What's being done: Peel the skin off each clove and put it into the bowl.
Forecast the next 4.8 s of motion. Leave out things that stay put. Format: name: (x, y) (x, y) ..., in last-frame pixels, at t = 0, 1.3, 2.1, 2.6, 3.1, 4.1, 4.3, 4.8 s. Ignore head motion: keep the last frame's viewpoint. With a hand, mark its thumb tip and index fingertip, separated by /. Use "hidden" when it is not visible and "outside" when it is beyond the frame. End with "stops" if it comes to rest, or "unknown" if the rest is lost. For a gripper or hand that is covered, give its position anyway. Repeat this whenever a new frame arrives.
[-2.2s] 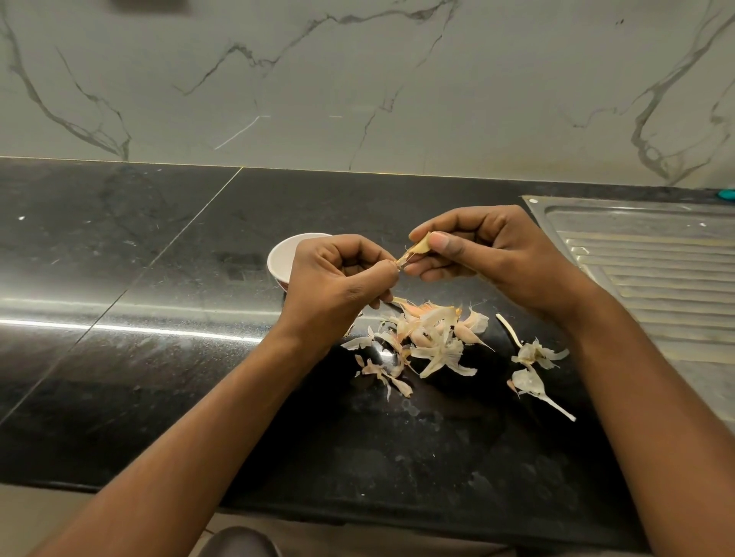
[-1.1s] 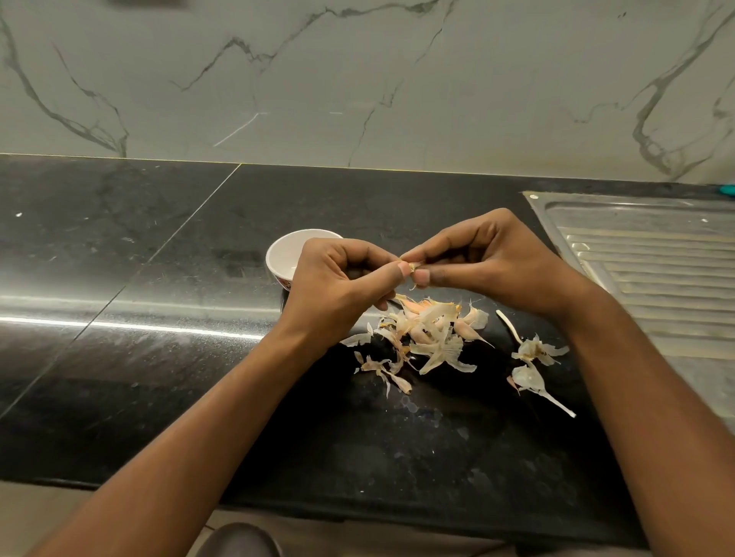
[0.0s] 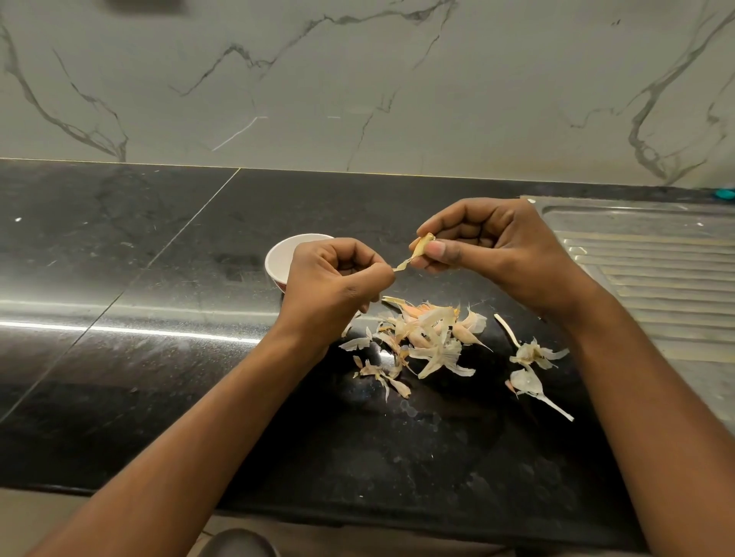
small yellowish garlic clove: (424, 245) (409, 258) (416, 260) (403, 264) (419, 250) (412, 253) (411, 257) (411, 260)
left hand: (380, 275)/(384, 281) (388, 272)/(398, 273) (390, 272)/(398, 277) (390, 269)/(396, 272) (388, 271)/(396, 274) (395, 262)/(401, 268) (401, 264)/(403, 265) (404, 271)/(407, 263)
right hand: (436, 253)/(426, 235) (422, 265)/(414, 247) (429, 262)/(415, 249) (418, 262)/(403, 259) (434, 240)/(418, 246) (434, 256)/(419, 244) (430, 260)/(416, 249) (428, 253)/(418, 255)

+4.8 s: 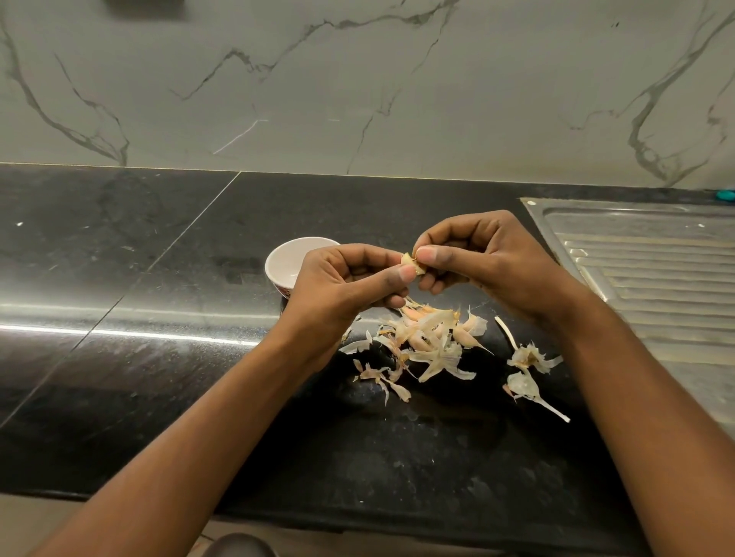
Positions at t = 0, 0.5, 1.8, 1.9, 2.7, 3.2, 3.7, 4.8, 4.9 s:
small yellowish garlic clove: (411, 263) (405, 263) (407, 270) (405, 272) (429, 247) hidden hidden hidden hidden
pinkish garlic clove with a pointed tip: (464, 339) (464, 339) (464, 339) (464, 339) (464, 339) (464, 339) (464, 339) (464, 318) (464, 307)
left hand: (404, 274)/(407, 267) (402, 276)/(399, 267) (408, 274)/(404, 270) (400, 275)/(401, 273) (394, 284)/(398, 287) (395, 305)/(405, 305) (383, 288)/(396, 289) (403, 301)/(415, 297) (402, 294)/(417, 290)
right hand: (428, 256)/(418, 258) (438, 270)/(426, 264) (425, 278)/(413, 263) (423, 279)/(412, 266) (444, 246)/(429, 244) (333, 246)/(329, 245) (388, 230)/(384, 224) (471, 325)/(475, 319) (469, 317)/(475, 310)

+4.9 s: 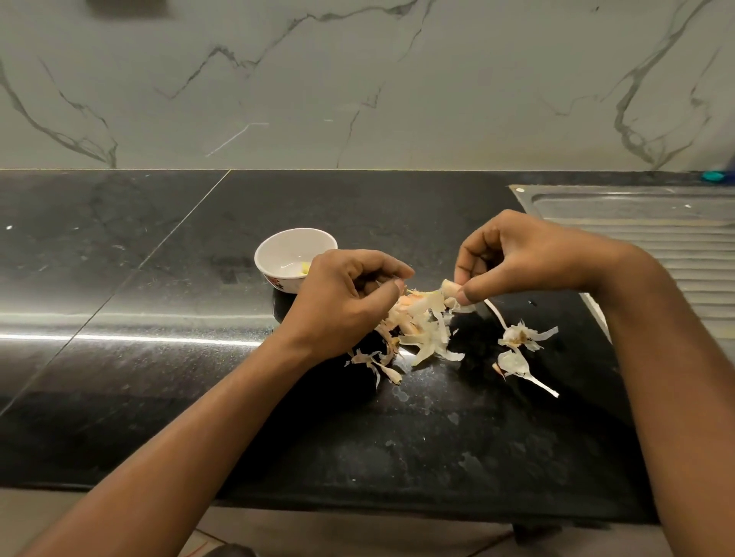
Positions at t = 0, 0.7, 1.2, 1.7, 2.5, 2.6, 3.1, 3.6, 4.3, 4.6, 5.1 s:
pinkish garlic clove with a pointed tip: (452, 289) (413, 270) (403, 255) (400, 261) (398, 256) (400, 255) (391, 257) (400, 245) (396, 250) (395, 243) (395, 244)
left hand: (391, 279)/(406, 274) (393, 269)/(401, 266) (387, 266)/(389, 259) (380, 262)/(387, 267) (387, 264)/(385, 255) (385, 259)/(384, 251) (377, 254)/(387, 267) (380, 253)/(388, 250) (380, 257)/(386, 259) (379, 251)/(390, 254) (379, 249)/(389, 255)
right hand: (457, 298)/(464, 292) (423, 285)/(416, 268) (414, 268)/(401, 248) (412, 269)/(399, 251) (411, 264)/(399, 247) (412, 264)/(403, 248) (405, 262)/(395, 245) (416, 252)/(403, 233) (411, 257)/(398, 237) stops

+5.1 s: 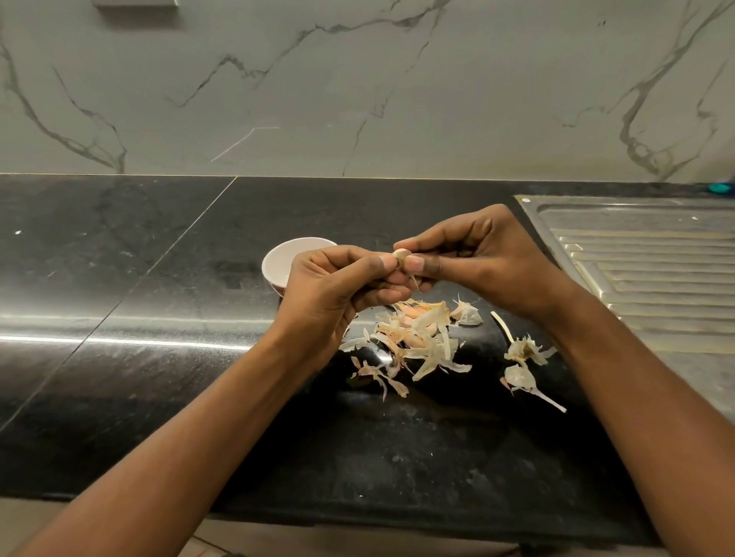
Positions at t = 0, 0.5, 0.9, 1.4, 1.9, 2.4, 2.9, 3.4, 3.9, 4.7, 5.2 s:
pinkish garlic clove with a pointed tip: (403, 256) (403, 253) (398, 262) (401, 254) (403, 249) (403, 249) (398, 256) (401, 247) (421, 228) (407, 258) (395, 260)
right hand: (419, 266)/(404, 244) (418, 263)/(405, 240) (411, 270)/(401, 250) (416, 263)/(404, 242) (417, 262)/(405, 239) (417, 263)/(407, 237) (411, 267)/(401, 242) (415, 255)/(403, 238) (437, 232)/(417, 222) (423, 264)/(407, 247) (411, 266)/(396, 248)

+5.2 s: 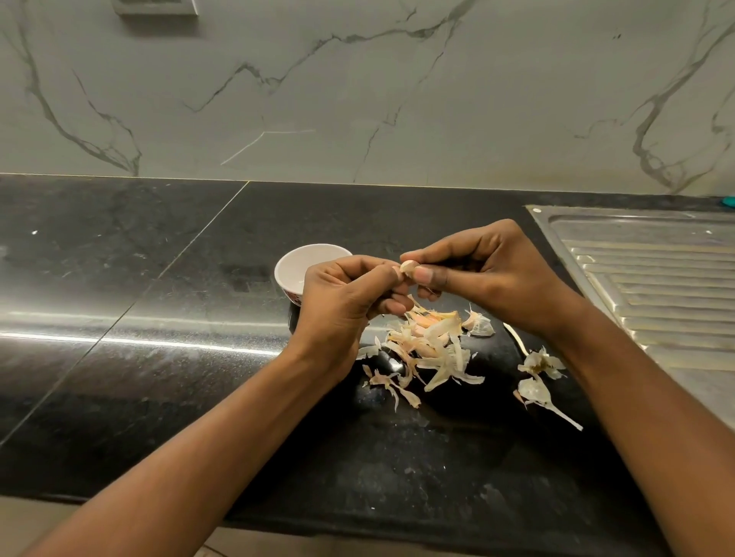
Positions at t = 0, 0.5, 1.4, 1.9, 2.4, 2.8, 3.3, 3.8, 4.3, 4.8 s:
pinkish garlic clove with a pointed tip: (409, 269) (420, 254) (416, 272) (417, 257) (420, 254) (417, 255) (412, 264) stops
left hand: (393, 275)/(402, 280) (404, 267)/(416, 264) (401, 278)/(410, 283) (407, 274)/(416, 279) (401, 267)/(411, 261) (407, 271)/(405, 249) (404, 275)/(403, 256) stops
right hand: (425, 276)/(410, 257) (433, 267)/(423, 244) (422, 286)/(420, 263) (429, 275)/(422, 246) (436, 266)/(422, 243) (434, 261)/(423, 240) (429, 268)/(422, 258) (427, 270)/(422, 260) stops

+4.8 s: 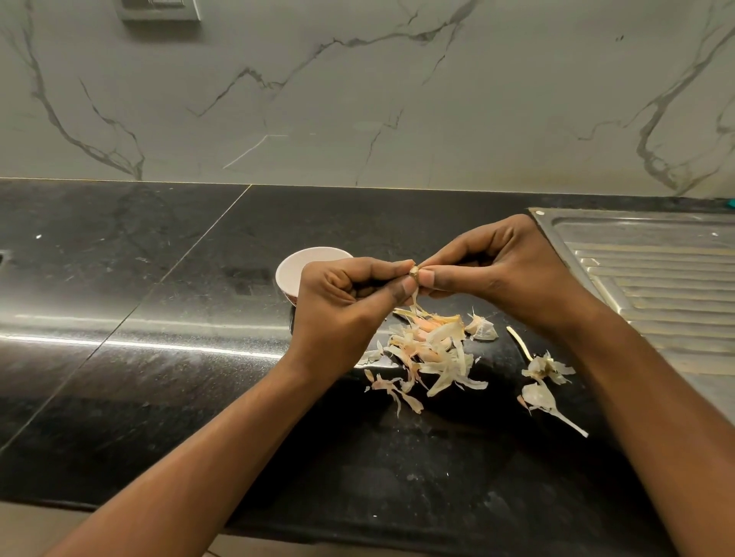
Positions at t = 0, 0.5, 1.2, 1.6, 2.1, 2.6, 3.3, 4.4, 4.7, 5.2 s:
pinkish garlic clove with a pointed tip: (415, 273) (415, 277) (412, 266) (401, 252) (408, 262) (408, 265) (406, 254) (414, 256) (417, 259) (421, 270)
left hand: (404, 283)/(405, 264) (406, 284)/(408, 269) (404, 278)/(404, 257) (389, 263)/(393, 238) (399, 269)/(394, 257) (393, 271)/(390, 259) (387, 263)/(395, 243) (402, 270)/(402, 243) (404, 270)/(410, 262) (412, 281)/(417, 280)
right hand: (433, 277)/(428, 268) (428, 279)/(428, 276) (429, 270)/(423, 260) (444, 279)/(447, 265) (426, 276)/(419, 273) (428, 270)/(424, 280) (437, 272)/(431, 259) (430, 272)/(425, 266) (428, 280)/(431, 264) (423, 287)/(422, 279)

